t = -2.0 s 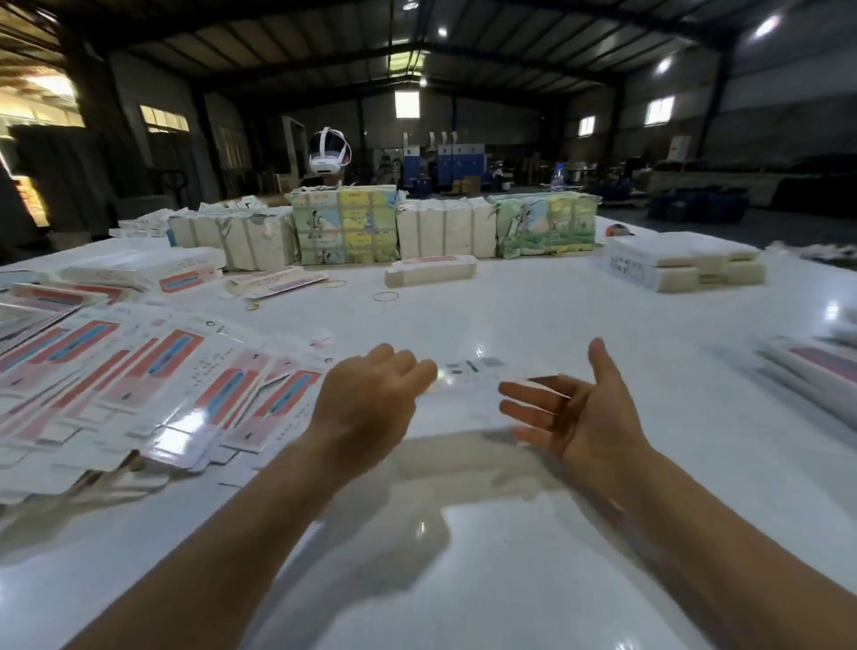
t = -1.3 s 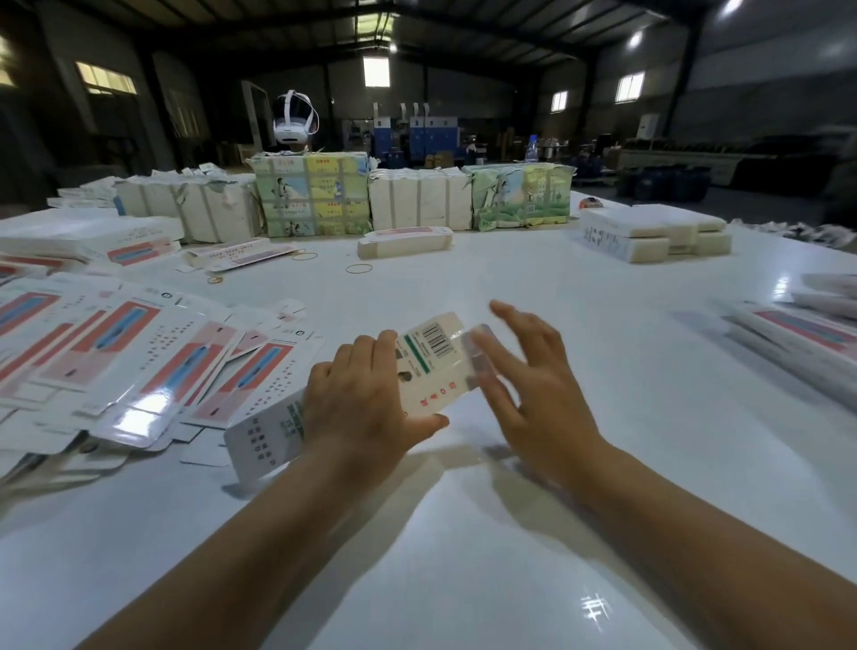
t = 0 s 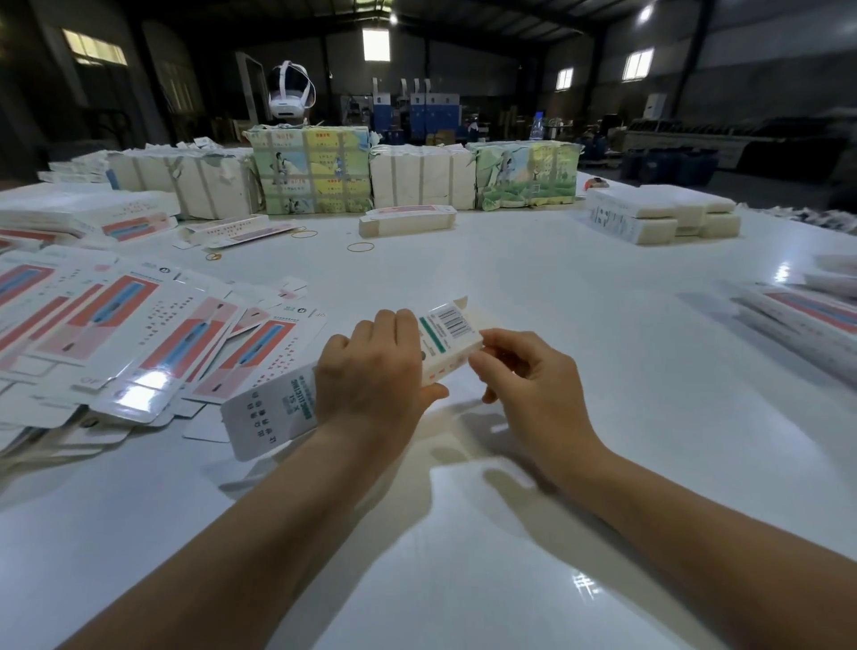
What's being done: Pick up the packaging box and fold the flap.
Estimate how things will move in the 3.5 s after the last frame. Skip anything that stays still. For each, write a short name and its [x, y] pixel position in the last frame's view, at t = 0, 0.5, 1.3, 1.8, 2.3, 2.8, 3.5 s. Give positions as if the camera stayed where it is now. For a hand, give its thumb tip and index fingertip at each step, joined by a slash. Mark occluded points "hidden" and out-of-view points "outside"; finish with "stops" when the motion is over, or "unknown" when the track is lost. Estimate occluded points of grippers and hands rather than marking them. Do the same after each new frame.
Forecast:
white and pink packaging box: [359, 375] [367, 382] [377, 373] [397, 363] [397, 352] [401, 357] [399, 368]
left hand: [436, 403]/[390, 345] [436, 398]/[406, 338] [444, 378]/[412, 322] [453, 369]/[426, 313] [447, 367]/[415, 306] [454, 369]/[424, 308] [468, 364]/[432, 313]
right hand: [474, 352]/[468, 337] [473, 359]/[493, 305] [469, 355]/[470, 340] [484, 348]/[492, 296] [482, 337]/[489, 278] [504, 334]/[502, 276] [458, 365]/[490, 284]

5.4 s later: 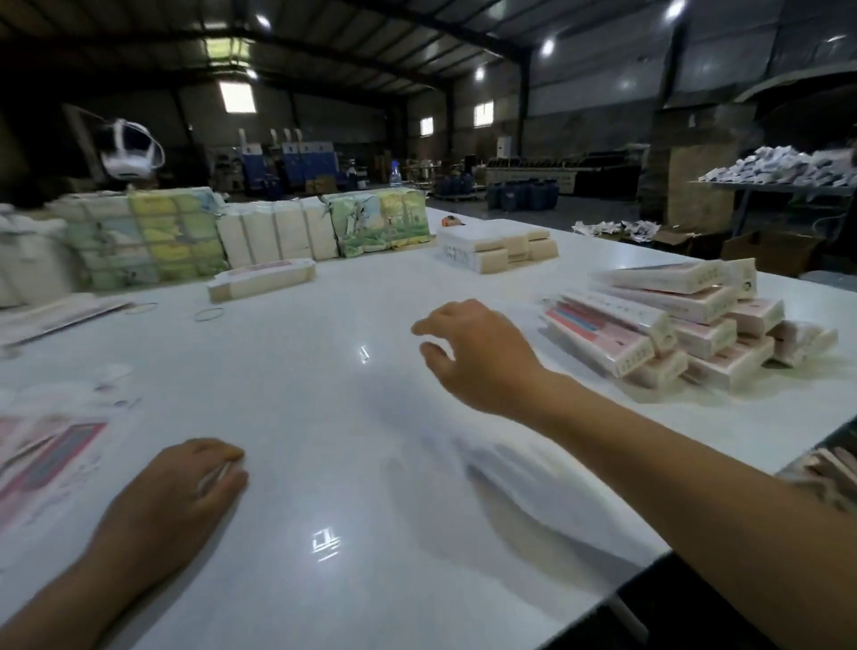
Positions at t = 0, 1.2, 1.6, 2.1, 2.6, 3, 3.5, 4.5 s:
white and pink packaging box: hidden outside [32, 448] [186, 478] [176, 474] [187, 466] [190, 476] [206, 470]
left hand: [240, 475]/[243, 458] outside [113, 428]/[103, 415] [288, 491]/[239, 394] [271, 471]/[230, 383] [262, 478]/[233, 418] [265, 470]/[244, 423] [276, 453]/[244, 387]
right hand: [423, 336]/[410, 320] [308, 471]/[295, 463] [294, 416]/[275, 395] [316, 415]/[303, 395] [286, 435]/[264, 425] [283, 437]/[286, 402] [287, 443]/[254, 445] [302, 413]/[362, 346]

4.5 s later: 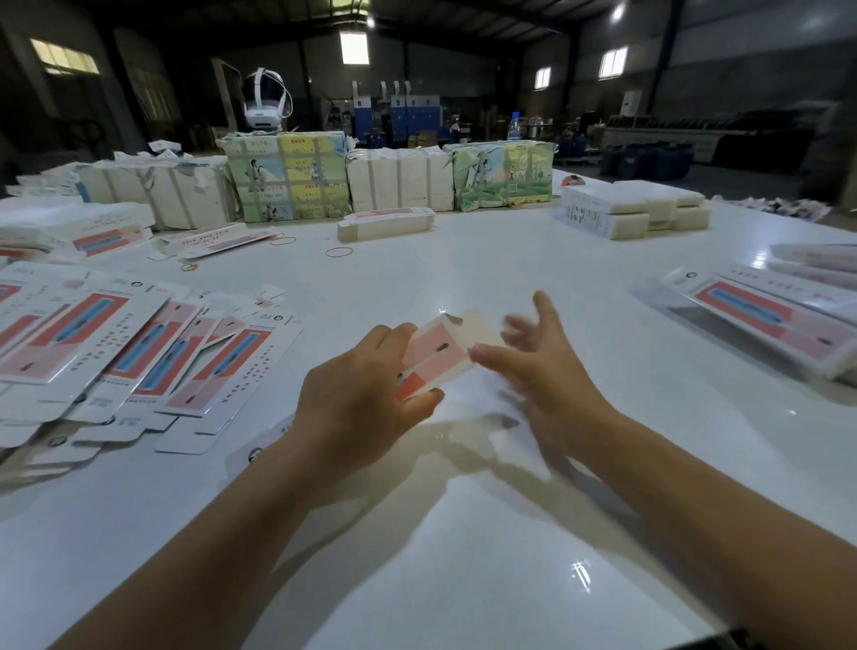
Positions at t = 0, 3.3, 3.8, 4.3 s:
white and pink packaging box: [382, 382] [735, 282] stops
left hand: [441, 379]/[416, 313] [439, 415]/[432, 390] [396, 375]/[403, 368] [123, 359]/[28, 331]
right hand: [467, 347]/[521, 292] [671, 241]/[667, 205] [446, 385]/[433, 384] [455, 410]/[443, 403]

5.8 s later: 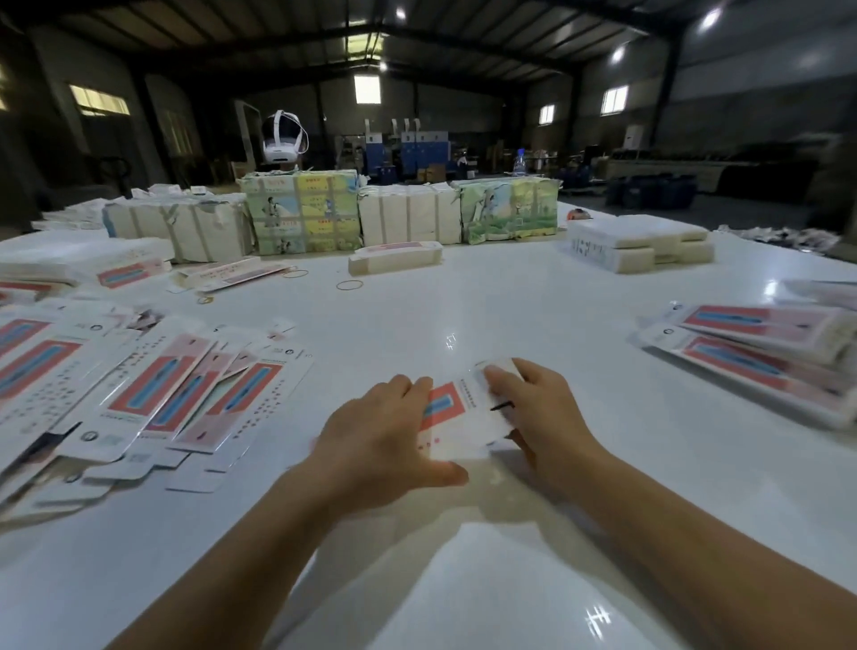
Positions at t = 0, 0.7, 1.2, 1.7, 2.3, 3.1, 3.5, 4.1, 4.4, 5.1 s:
white and pink packaging box: [408, 422] [352, 437] [366, 440] [351, 454] [349, 427] [354, 432] [359, 429] [357, 439] [357, 435] [361, 431]
left hand: [471, 471]/[444, 377] [420, 385]/[434, 396] [435, 424]/[435, 431] [430, 446]/[417, 422] [409, 429]/[379, 392] [432, 450]/[401, 383] [431, 445]/[395, 380] [443, 438]/[403, 384] [439, 444]/[401, 380] [437, 450]/[405, 383]
right hand: [484, 367]/[474, 379] [454, 399]/[451, 345] [467, 396]/[463, 387] [441, 412]/[446, 427] [495, 364]/[483, 353] [483, 404]/[449, 371] [479, 386]/[489, 320] [462, 390]/[446, 381] [475, 373]/[451, 372] [480, 392]/[459, 376]

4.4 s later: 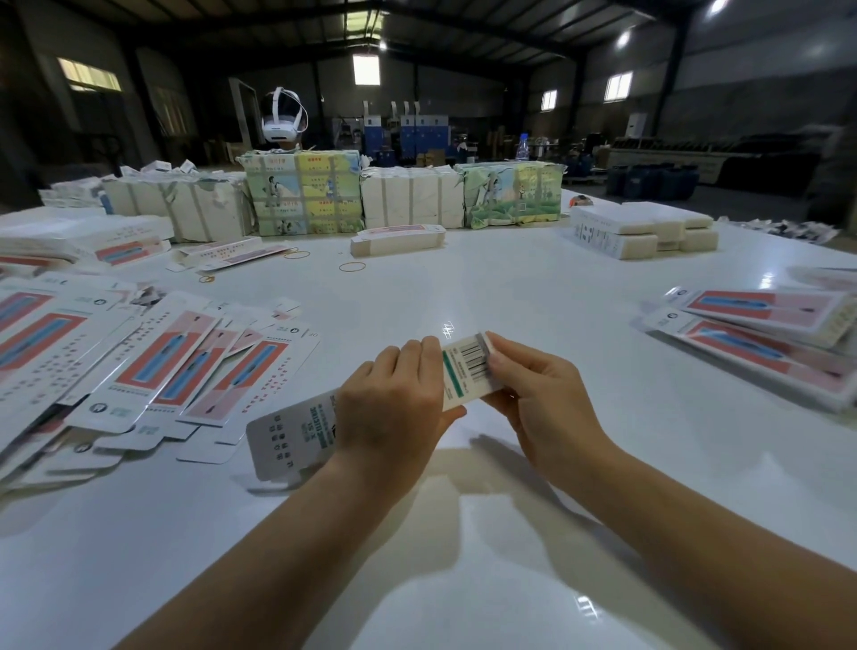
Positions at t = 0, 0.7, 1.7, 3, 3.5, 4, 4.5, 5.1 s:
white and pink packaging box: [372, 406] [373, 403] [375, 400] [413, 398] [856, 265] outside stops
left hand: [448, 420]/[412, 357] [445, 427]/[415, 360] [454, 411]/[409, 347] [427, 424]/[409, 351] unknown
right hand: [486, 350]/[464, 348] [490, 370]/[472, 351] [483, 354]/[452, 354] [449, 424]/[431, 365] outside [664, 233]/[642, 221] [472, 399]/[457, 387] [480, 412]/[467, 404]

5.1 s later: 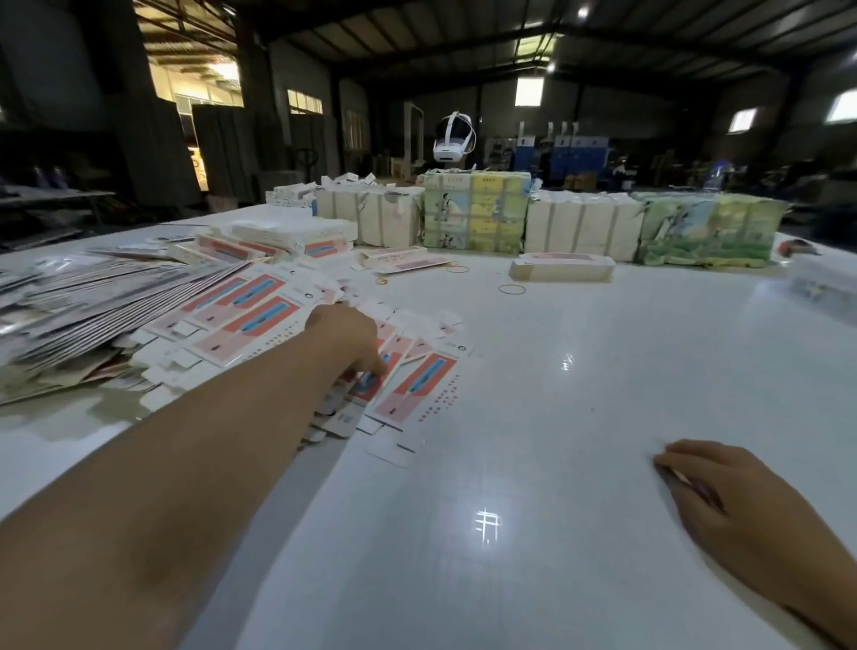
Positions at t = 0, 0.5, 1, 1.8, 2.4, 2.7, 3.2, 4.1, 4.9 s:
white and pink packaging box: [359, 351] [411, 335] [632, 452] [600, 459] [582, 436] [582, 460] [586, 473] [575, 470] [577, 473]
left hand: [382, 365]/[349, 349] [411, 341]/[408, 336] [663, 509]/[650, 403] [655, 514]/[614, 396] [667, 475]/[603, 393] [663, 501]/[623, 410] [696, 504]/[632, 421] [690, 491]/[631, 405] [657, 524]/[616, 439]
right hand: [674, 493]/[656, 477] [668, 472]/[644, 455] [723, 439]/[723, 461] [695, 456]/[676, 448] [713, 444]/[696, 412] [711, 451]/[707, 408] [713, 449]/[688, 439] [714, 435]/[695, 414] [726, 460]/[697, 406]

